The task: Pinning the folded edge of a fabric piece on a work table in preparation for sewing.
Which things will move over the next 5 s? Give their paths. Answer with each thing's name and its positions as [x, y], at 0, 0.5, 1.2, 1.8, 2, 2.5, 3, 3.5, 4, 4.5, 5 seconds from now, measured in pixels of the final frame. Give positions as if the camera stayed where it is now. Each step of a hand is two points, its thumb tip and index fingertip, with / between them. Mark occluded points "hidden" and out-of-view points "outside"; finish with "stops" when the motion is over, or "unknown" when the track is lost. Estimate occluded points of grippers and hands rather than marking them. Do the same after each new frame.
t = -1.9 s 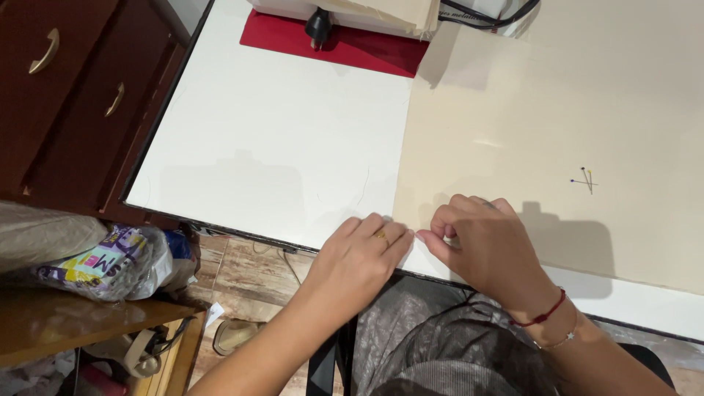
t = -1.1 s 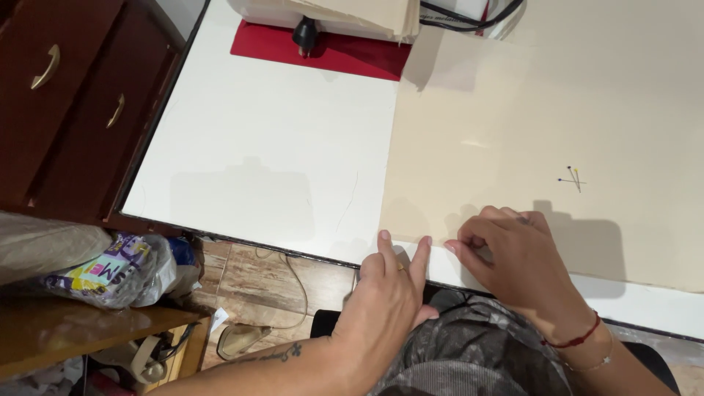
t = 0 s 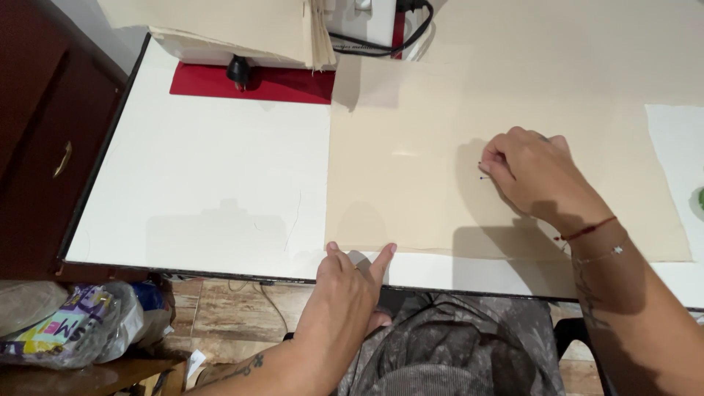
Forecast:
black-headed pin: [484, 167] [404, 211] [385, 247] [371, 248] [375, 249] [368, 249] [372, 246] [369, 244] [362, 249] stops
left hand: [385, 323]/[395, 245] [386, 320]/[395, 245] [388, 314]/[393, 244] [376, 296]/[353, 242] [376, 294]/[351, 244] [383, 299]/[350, 243] [379, 291]/[354, 250] [388, 288]/[370, 256] [360, 280]/[336, 252] [413, 294]/[402, 260] [431, 297]/[405, 250]
right hand: [486, 159]/[489, 173] [410, 217]/[405, 211] [400, 254]/[398, 247] [386, 251]/[388, 254] [391, 250]/[378, 246] [386, 248]/[375, 247] [389, 242]/[384, 249] [385, 246]/[379, 247] [387, 265]/[369, 254] [422, 259]/[425, 254] [423, 254]/[446, 254]

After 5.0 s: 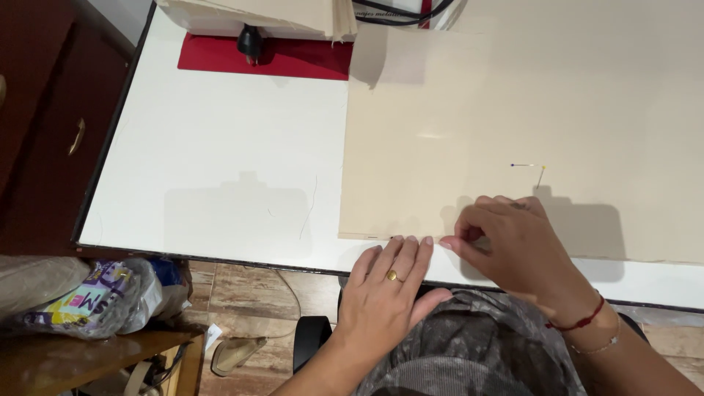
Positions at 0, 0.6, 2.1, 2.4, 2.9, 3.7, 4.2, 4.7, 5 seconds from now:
beige fabric piece: [528, 147] [533, 146] [548, 147] [549, 145] [546, 146] [532, 149] stops
yellow-headed pin: [541, 177] [541, 177] [541, 177] [541, 177] [541, 177] [537, 181] [579, 245] [570, 242] [570, 242]
left hand: [453, 291]/[427, 241] [478, 312]/[448, 240] [542, 321]/[522, 242] [552, 329]/[538, 241] [582, 337]/[558, 243] [580, 323]/[572, 245] [582, 314]/[571, 244] [565, 311]/[547, 246] [564, 304]/[549, 246]
right hand: [445, 243]/[470, 244] [487, 250]/[494, 241] [559, 249]/[571, 251] [571, 246]/[580, 250] [581, 246]/[584, 252] [543, 176]/[550, 181] [590, 257]/[588, 244] [581, 253]/[583, 247] [583, 254]/[584, 244]

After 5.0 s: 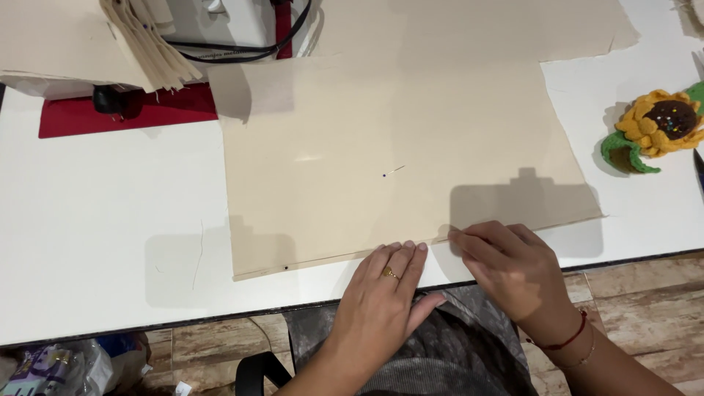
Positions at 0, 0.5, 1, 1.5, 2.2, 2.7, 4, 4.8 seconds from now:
yellow-headed pin: [442, 238] [437, 237] [426, 234] [423, 239] [430, 252] stops
left hand: [446, 297]/[423, 246] [445, 300]/[425, 257] [454, 305]/[418, 278] [450, 307]/[424, 263] [490, 381]/[470, 288] outside/[696, 148] unknown
right hand: [457, 245]/[453, 237] [455, 239]/[445, 237] [448, 232]/[442, 234] [441, 241]/[437, 227] [448, 254]/[442, 242] [448, 254]/[443, 239] [451, 246]/[445, 231] [453, 259]/[445, 244]

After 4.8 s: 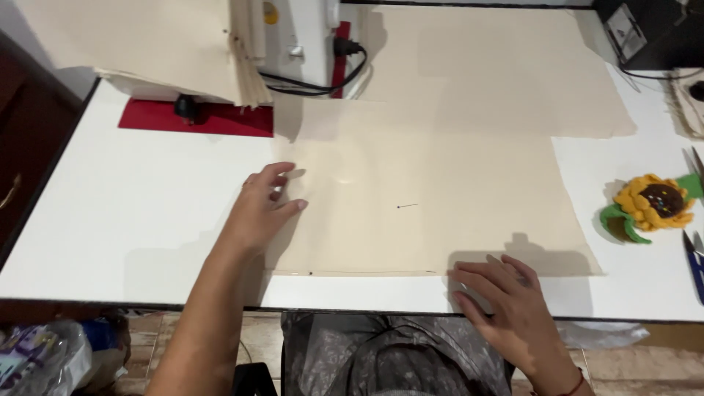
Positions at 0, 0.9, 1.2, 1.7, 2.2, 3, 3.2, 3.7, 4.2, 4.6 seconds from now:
beige fabric piece: [416, 185] [363, 196] [369, 196] [372, 195] [381, 195] [391, 193] [393, 193] [400, 191] stops
left hand: [303, 203]/[295, 169] [400, 324]/[400, 293] [415, 324]/[407, 288] [440, 336]/[421, 284] [452, 340]/[439, 286] [470, 333]/[460, 283] [478, 335]/[467, 283] [496, 338]/[485, 284] [517, 336]/[503, 282] [523, 338]/[519, 279]
right hand: [457, 294]/[451, 278] [418, 295]/[428, 289] [431, 285]/[435, 284] [449, 285]/[453, 286] [458, 284]/[464, 285] [486, 288]/[497, 286] [502, 287]/[506, 288] [517, 288]/[521, 290] [528, 289]/[533, 287] [529, 286]/[537, 285]

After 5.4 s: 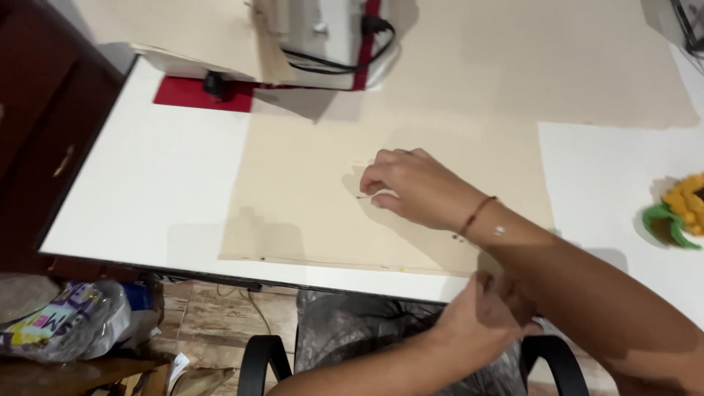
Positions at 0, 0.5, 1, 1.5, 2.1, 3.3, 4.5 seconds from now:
blue-headed pin: [365, 197] [383, 172] [487, 204] [557, 244] [546, 281] [523, 277] [523, 285]
left hand: [537, 324]/[526, 310] [523, 314]/[540, 283] [532, 321]/[545, 274] [534, 327]/[541, 275] [529, 325]/[526, 276] [525, 329]/[498, 310] [506, 310]/[490, 292]
right hand: [373, 198]/[368, 196] [393, 185]/[386, 183] [489, 203]/[490, 206] [564, 254]/[558, 247] [562, 292]/[557, 278] [539, 277]/[532, 275] [549, 300]/[548, 282]

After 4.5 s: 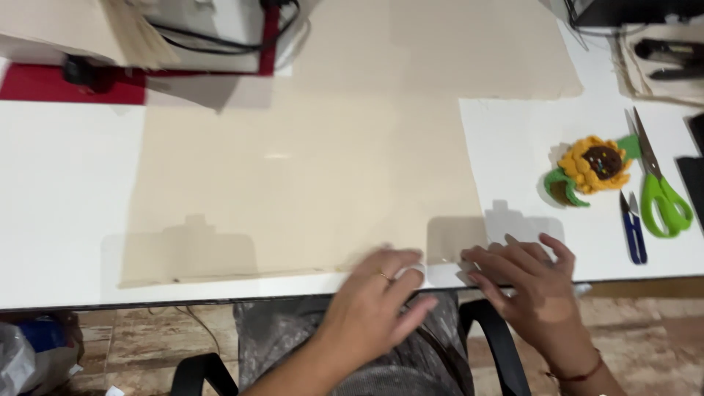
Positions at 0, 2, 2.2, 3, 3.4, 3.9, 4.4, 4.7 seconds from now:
beige fabric piece: [304, 172] outside outside outside stops
beige fabric piece: [431, 42] [431, 42] [431, 42] [431, 42] [431, 42] [447, 32] outside [431, 74]
left hand: [430, 290]/[415, 275] outside outside [70, 127]/[51, 161] [307, 142]/[316, 116] [353, 100]/[358, 84] [336, 19]/[349, 17] [266, 148]/[319, 123]

